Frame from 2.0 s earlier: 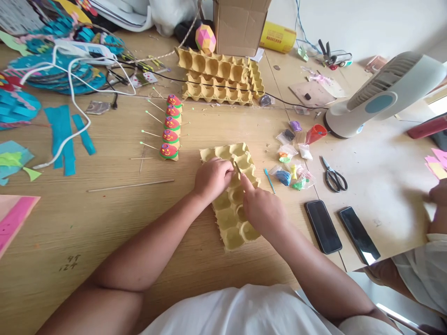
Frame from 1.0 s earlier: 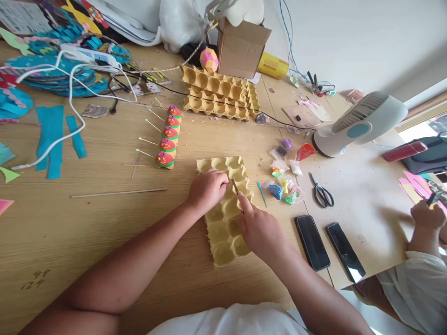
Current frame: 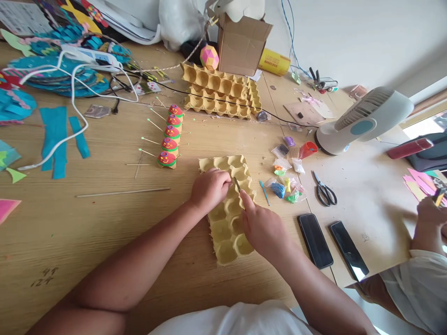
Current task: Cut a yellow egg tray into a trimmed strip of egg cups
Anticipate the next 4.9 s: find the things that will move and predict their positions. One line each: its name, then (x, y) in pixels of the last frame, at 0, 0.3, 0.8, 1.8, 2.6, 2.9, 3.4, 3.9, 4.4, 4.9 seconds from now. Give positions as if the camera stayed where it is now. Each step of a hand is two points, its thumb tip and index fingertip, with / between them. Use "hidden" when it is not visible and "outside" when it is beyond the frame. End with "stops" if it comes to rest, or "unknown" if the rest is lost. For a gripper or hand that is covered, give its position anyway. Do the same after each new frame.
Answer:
red utility knife: (242, 197) (240, 194) (242, 198) (249, 198) (247, 205) (243, 198) (244, 200) (243, 199) (244, 201) (242, 197)

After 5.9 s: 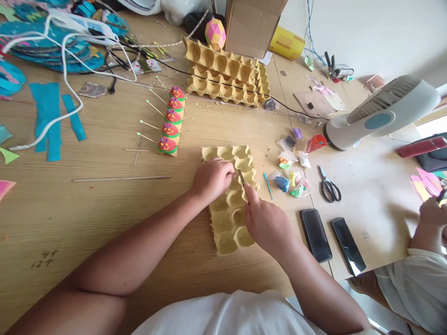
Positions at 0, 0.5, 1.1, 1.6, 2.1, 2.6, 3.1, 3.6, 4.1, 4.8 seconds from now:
red utility knife: (247, 192) (243, 183) (246, 192) (243, 184) (247, 194) (261, 193) (252, 200) (249, 198) (250, 199) (247, 194)
right hand: (246, 202)/(245, 183) (246, 199)/(245, 179) (246, 203)/(246, 183) (245, 201)/(245, 180) (247, 204)/(245, 185) (259, 197)/(256, 179) (254, 209)/(250, 190) (251, 212)/(249, 191) (252, 211)/(249, 192) (250, 209)/(248, 188)

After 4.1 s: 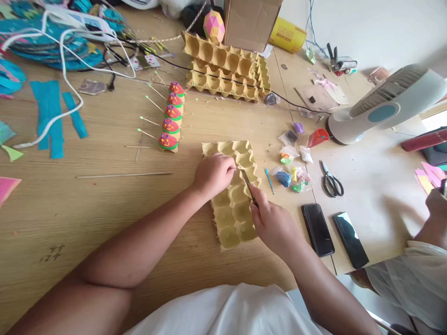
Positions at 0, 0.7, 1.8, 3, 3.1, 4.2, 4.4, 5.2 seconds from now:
red utility knife: (252, 195) (249, 190) (253, 192) (248, 187) (249, 189) (245, 178) (249, 187) (258, 184)
right hand: (255, 207)/(251, 189) (253, 205)/(250, 185) (254, 201)/(252, 182) (253, 202)/(250, 182) (252, 202)/(249, 183) (250, 193)/(247, 174) (250, 196)/(248, 178) (256, 184)/(252, 169)

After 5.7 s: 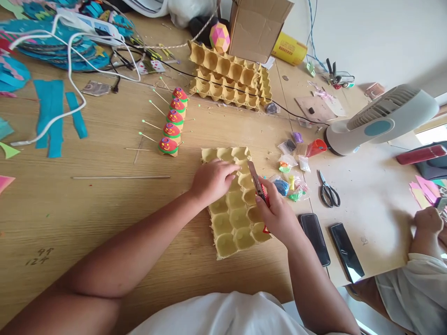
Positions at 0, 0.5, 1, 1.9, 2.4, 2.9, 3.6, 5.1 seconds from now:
red utility knife: (260, 193) (259, 198) (258, 199) (247, 201) (243, 192) (241, 186) (240, 187) (242, 194)
left hand: (232, 175)/(239, 169) (232, 173)/(233, 175) (230, 170)/(229, 173) (231, 178)/(230, 177) (229, 176)/(229, 180) stops
right hand: (259, 198)/(257, 179) (257, 197)/(253, 182) (256, 200)/(252, 185) (247, 209)/(246, 190) (244, 205)/(244, 186) (244, 202)/(243, 184) (244, 205)/(243, 185) (243, 209)/(242, 186)

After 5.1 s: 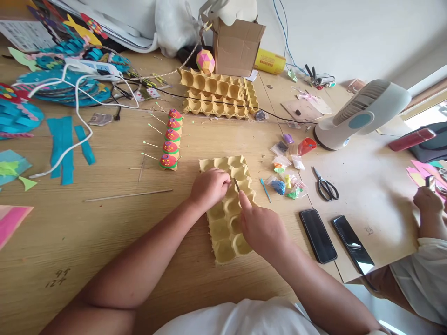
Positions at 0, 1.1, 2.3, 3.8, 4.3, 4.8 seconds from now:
yellow egg tray: (230, 208) (230, 208) (230, 207) (235, 209) (238, 221) (238, 221)
red utility knife: (241, 197) (241, 198) (237, 188) (252, 193) (246, 197) (243, 194)
left hand: (226, 182)/(226, 186) (227, 182)/(226, 187) (228, 183)/(227, 187) (224, 174)/(227, 168) (228, 179)/(227, 180) (228, 178)/(226, 182)
right hand: (243, 211)/(240, 190) (242, 211)/(239, 190) (243, 207)/(239, 187) (250, 197)/(248, 181) (246, 204)/(243, 185) (243, 200)/(240, 182)

